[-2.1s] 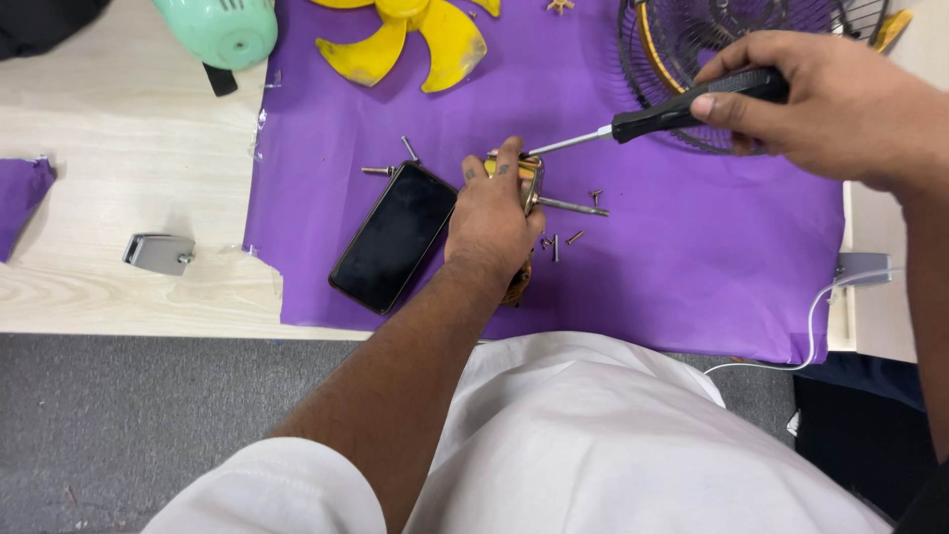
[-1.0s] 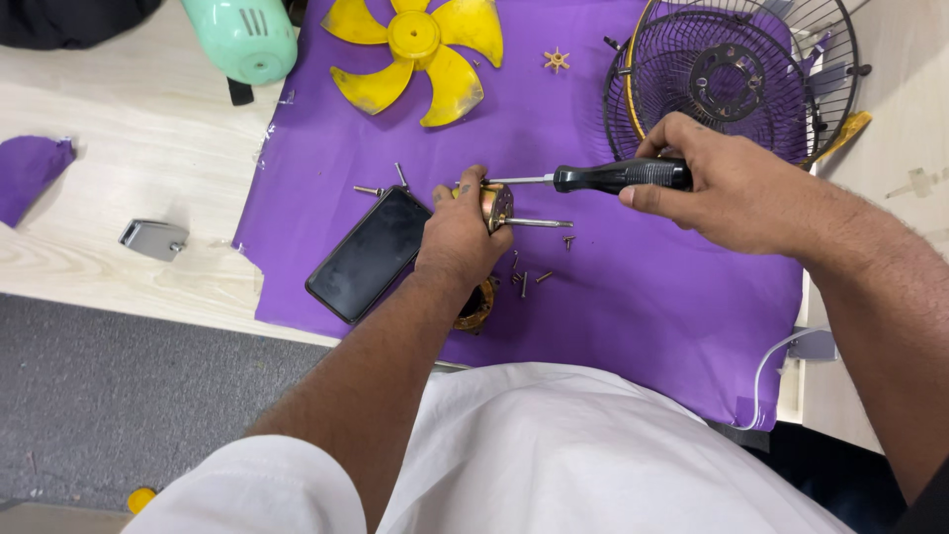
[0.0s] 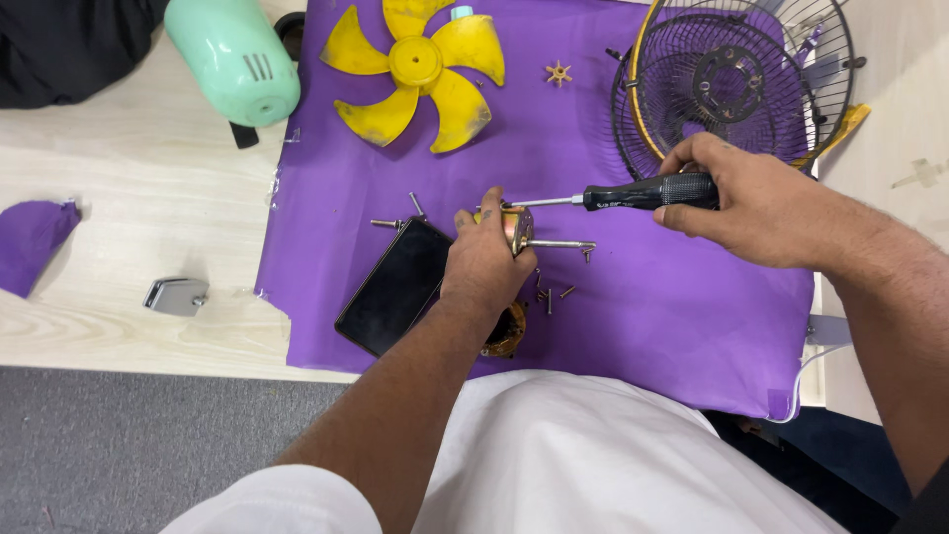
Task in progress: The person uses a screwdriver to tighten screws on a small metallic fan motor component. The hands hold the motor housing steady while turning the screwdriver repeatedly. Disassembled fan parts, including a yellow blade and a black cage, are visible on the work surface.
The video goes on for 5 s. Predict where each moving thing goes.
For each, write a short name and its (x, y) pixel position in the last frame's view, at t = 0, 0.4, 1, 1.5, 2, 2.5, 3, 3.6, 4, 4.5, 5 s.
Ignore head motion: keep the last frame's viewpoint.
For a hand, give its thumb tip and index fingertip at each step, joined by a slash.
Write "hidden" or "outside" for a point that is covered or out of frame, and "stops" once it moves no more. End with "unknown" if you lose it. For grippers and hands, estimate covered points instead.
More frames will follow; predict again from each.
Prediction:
right hand: (658, 218)/(676, 182) (658, 225)/(677, 188) (648, 212)/(669, 192) (651, 222)/(666, 185) (653, 215)/(666, 170) (659, 203)/(667, 153) (662, 198)/(676, 156) (649, 187)/(673, 168) (658, 209)/(675, 163) (658, 212)/(678, 168) (656, 182)/(671, 137)

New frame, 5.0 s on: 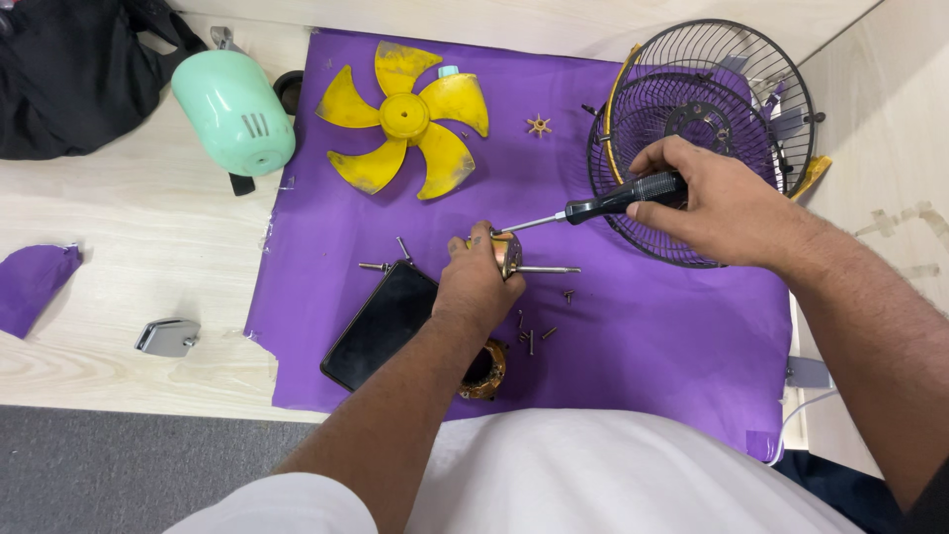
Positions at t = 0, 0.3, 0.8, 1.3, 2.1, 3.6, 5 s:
right hand: (626, 208)/(638, 168) (631, 190)/(639, 173) (638, 217)/(624, 173) (640, 215)/(637, 172) (633, 213)/(640, 177) (636, 199)/(651, 171) (633, 173)/(642, 177)

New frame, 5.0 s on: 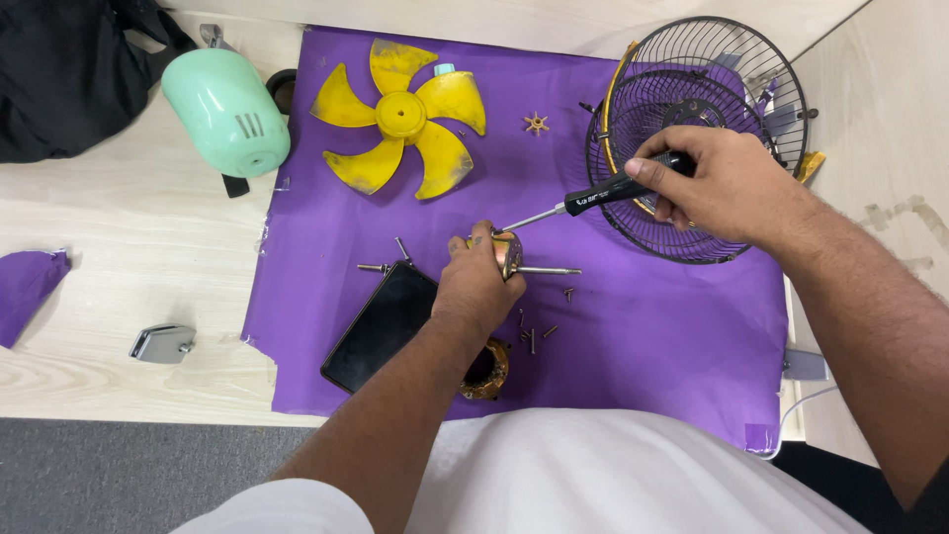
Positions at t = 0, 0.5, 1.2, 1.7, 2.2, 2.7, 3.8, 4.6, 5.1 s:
black-handled screwdriver: (595, 196) (594, 191) (595, 191) (594, 193) (588, 187) stops
right hand: (632, 170)/(642, 173) (634, 188)/(645, 157) (642, 181)/(653, 147) (640, 151)/(672, 202) (649, 161)/(623, 106) (669, 145)/(615, 121) (665, 124)/(624, 136) (665, 135)/(629, 125) (648, 133)/(633, 135)

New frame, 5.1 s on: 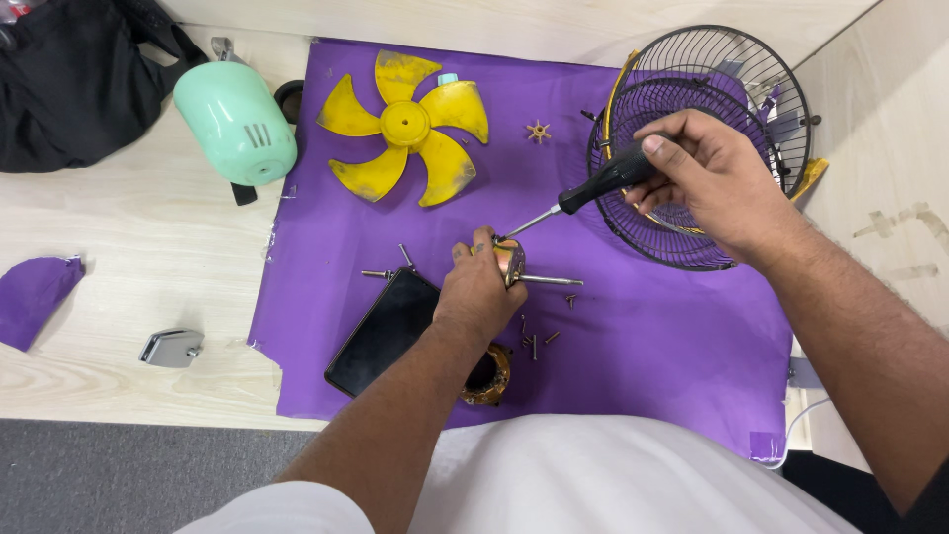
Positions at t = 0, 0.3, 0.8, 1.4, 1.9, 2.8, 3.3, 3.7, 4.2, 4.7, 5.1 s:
right hand: (653, 140)/(637, 142) (652, 144)/(634, 139) (640, 153)/(642, 159) (643, 156)/(636, 158) (664, 142)/(629, 115) (651, 137)/(628, 146) (669, 142)/(630, 123) (649, 142)/(631, 138) (642, 155)/(629, 146) (658, 154)/(624, 124) (644, 150)/(627, 113)

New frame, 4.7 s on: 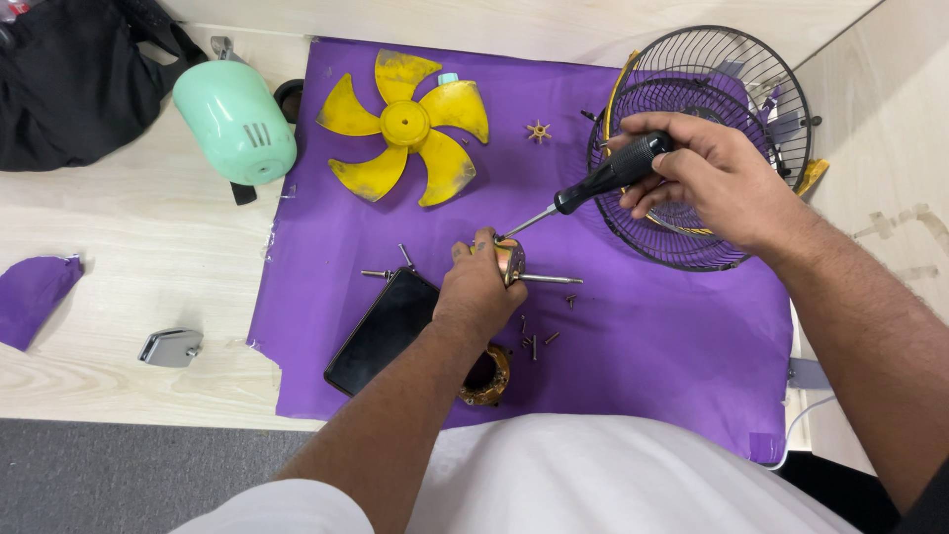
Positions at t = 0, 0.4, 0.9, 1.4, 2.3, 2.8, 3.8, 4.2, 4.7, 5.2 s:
black-handled screwdriver: (589, 185) (588, 183) (587, 187) (592, 188) (593, 186) (590, 191) (591, 194) (592, 196) (588, 202) (588, 205)
right hand: (658, 155)/(623, 125) (643, 150)/(626, 113) (634, 150)/(632, 157) (639, 179)/(633, 144) (642, 165)/(632, 127) (635, 173)/(633, 143) (635, 180)/(631, 145) (641, 190)/(624, 151) (642, 191)/(627, 160) (640, 197)/(623, 168)

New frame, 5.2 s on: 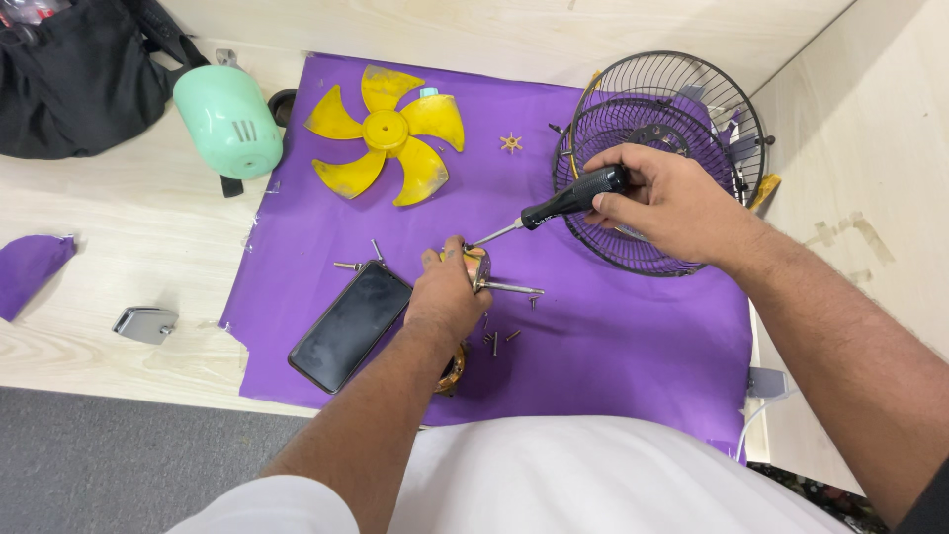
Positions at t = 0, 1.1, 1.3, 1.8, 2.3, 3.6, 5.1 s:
right hand: (599, 199)/(586, 173) (591, 225)/(584, 195) (587, 225)/(581, 193) (587, 226)/(585, 192) (595, 235)/(594, 199) (587, 198)/(608, 204) (588, 199)/(604, 201)

